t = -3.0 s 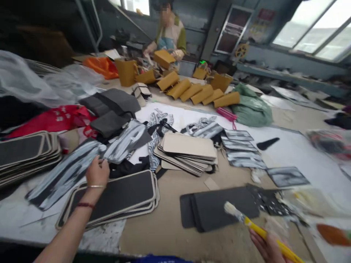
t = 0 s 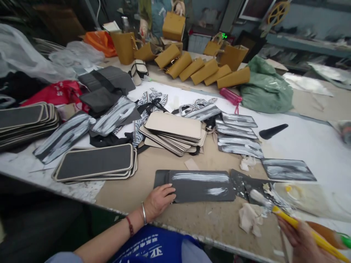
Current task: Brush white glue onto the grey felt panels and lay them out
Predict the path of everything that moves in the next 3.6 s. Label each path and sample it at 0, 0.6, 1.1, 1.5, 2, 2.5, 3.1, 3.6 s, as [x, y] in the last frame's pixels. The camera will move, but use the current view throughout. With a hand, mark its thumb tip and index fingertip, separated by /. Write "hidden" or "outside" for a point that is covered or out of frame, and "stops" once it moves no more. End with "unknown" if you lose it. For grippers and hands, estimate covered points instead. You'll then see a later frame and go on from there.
yellow-handled glue brush: [299, 226] [205, 185] [256, 202] [213, 215] [192, 211] [250, 215] [201, 194] [239, 189]
right hand: [284, 218]/[280, 218] [209, 183]/[208, 182] [257, 201]/[254, 201] [212, 219]/[211, 210] [196, 215]/[195, 211] [249, 213]/[247, 211] [200, 195]/[199, 192] [241, 186]/[236, 186]

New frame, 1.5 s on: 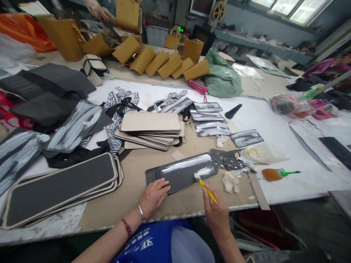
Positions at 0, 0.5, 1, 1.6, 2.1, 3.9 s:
yellow-handled glue brush: [206, 188] [188, 193] [231, 178] [193, 176] [220, 162] hidden
right hand: [206, 192]/[204, 186] [192, 195]/[191, 192] [230, 177]/[229, 176] [192, 177]/[191, 176] [221, 159]/[218, 161] unknown

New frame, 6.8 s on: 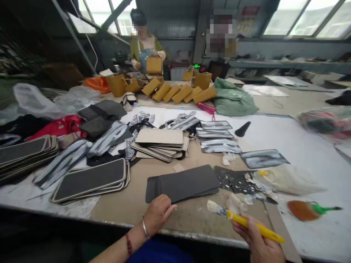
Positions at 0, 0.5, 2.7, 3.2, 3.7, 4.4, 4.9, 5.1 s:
yellow-handled glue brush: [245, 222] [175, 179] hidden hidden [253, 189] [177, 187] [199, 188] [207, 185]
grey felt panel: [189, 183] [182, 181] hidden hidden [184, 182] stops
left hand: [176, 205]/[171, 211] [163, 203]/[167, 200] unknown
right hand: [248, 221]/[244, 218] [176, 173]/[180, 177] unknown

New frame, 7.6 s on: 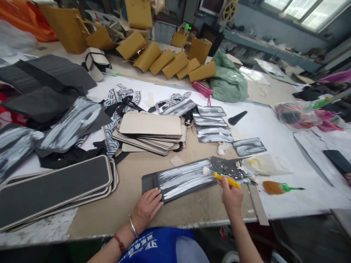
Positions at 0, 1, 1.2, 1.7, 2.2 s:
yellow-handled glue brush: [222, 178] [192, 202] [189, 199] [207, 191] [207, 191]
left hand: [160, 202]/[163, 198] [156, 202]/[162, 197] [153, 202]/[162, 197] [153, 184]/[160, 173] [156, 181]/[165, 176]
right hand: [222, 178]/[220, 178] [194, 201]/[191, 200] [194, 197]/[192, 196] [209, 189]/[207, 189] [209, 189]/[206, 190]

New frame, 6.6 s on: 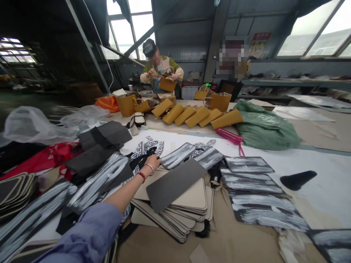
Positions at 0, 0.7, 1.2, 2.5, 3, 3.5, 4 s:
grey felt panel: [175, 184] [176, 184] [185, 252] outside outside outside outside
left hand: [162, 156]/[161, 156] [158, 201]/[151, 208] outside outside outside outside outside

